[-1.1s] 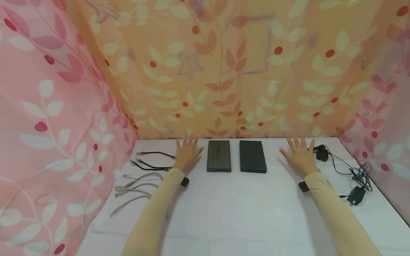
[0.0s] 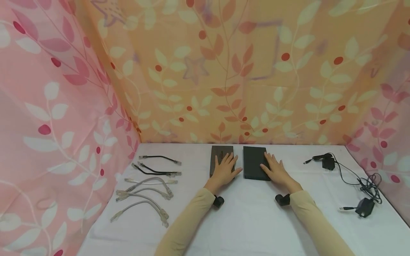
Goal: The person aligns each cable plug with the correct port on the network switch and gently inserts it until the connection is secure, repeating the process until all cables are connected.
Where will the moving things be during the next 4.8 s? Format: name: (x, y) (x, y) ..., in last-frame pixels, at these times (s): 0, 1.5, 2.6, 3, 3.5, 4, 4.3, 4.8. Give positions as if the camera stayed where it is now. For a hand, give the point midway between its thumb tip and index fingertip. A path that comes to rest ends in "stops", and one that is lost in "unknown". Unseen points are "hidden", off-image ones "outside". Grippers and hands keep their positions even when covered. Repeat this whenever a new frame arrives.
black network switch: (256, 163) (256, 166) (256, 173) (257, 175) (256, 177) (255, 176) stops
left hand: (240, 163) (252, 175) (253, 182) (261, 185) (267, 186) (263, 186) (259, 187) (255, 188)
right hand: (263, 160) (263, 165) (264, 174) (264, 176) (266, 179) (264, 181) (262, 181) (260, 184)

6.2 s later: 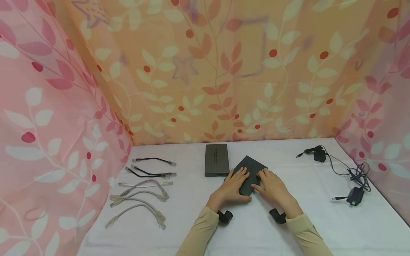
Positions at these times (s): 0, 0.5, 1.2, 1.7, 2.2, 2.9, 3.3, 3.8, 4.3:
black power adapter with cord: (318, 154) (318, 154) (318, 154) (318, 154) (319, 153) (319, 155) (319, 160) (321, 178) (320, 180)
right hand: (255, 182) (257, 180) (269, 162) (292, 157) (300, 157) (296, 156) (291, 155) (281, 167) (277, 173)

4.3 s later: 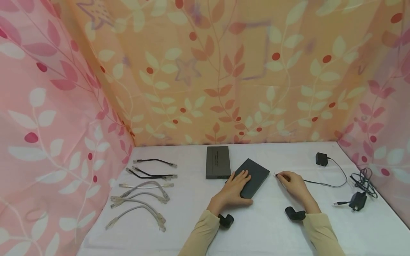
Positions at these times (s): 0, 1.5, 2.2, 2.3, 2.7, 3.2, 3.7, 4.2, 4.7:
right hand: (278, 176) (271, 180) stops

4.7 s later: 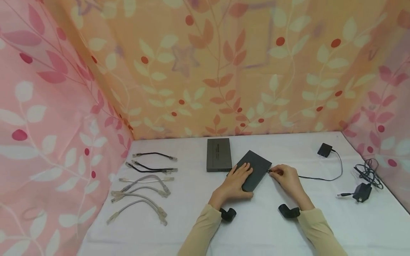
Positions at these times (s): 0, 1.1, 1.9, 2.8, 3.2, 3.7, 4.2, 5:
black network switch: (250, 171) (251, 170) hidden (251, 170) (251, 171) (253, 171) (255, 175) (260, 176)
right hand: (271, 173) (271, 172) (271, 172) (271, 172) (271, 173) (272, 170) (273, 167) (279, 166)

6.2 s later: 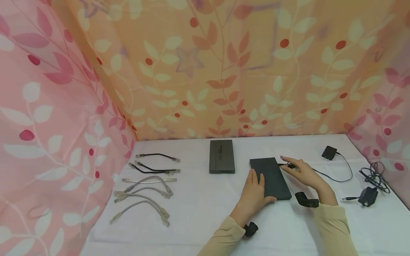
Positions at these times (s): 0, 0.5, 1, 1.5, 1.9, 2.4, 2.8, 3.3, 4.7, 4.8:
left hand: (269, 187) (274, 188) (268, 189) (262, 173) (254, 167) (257, 170) (255, 170) (252, 170) (248, 169) (248, 169)
right hand: (282, 164) (273, 174) (275, 175) (272, 171) (272, 170) (272, 172) (264, 179) (266, 181) (271, 185) unknown

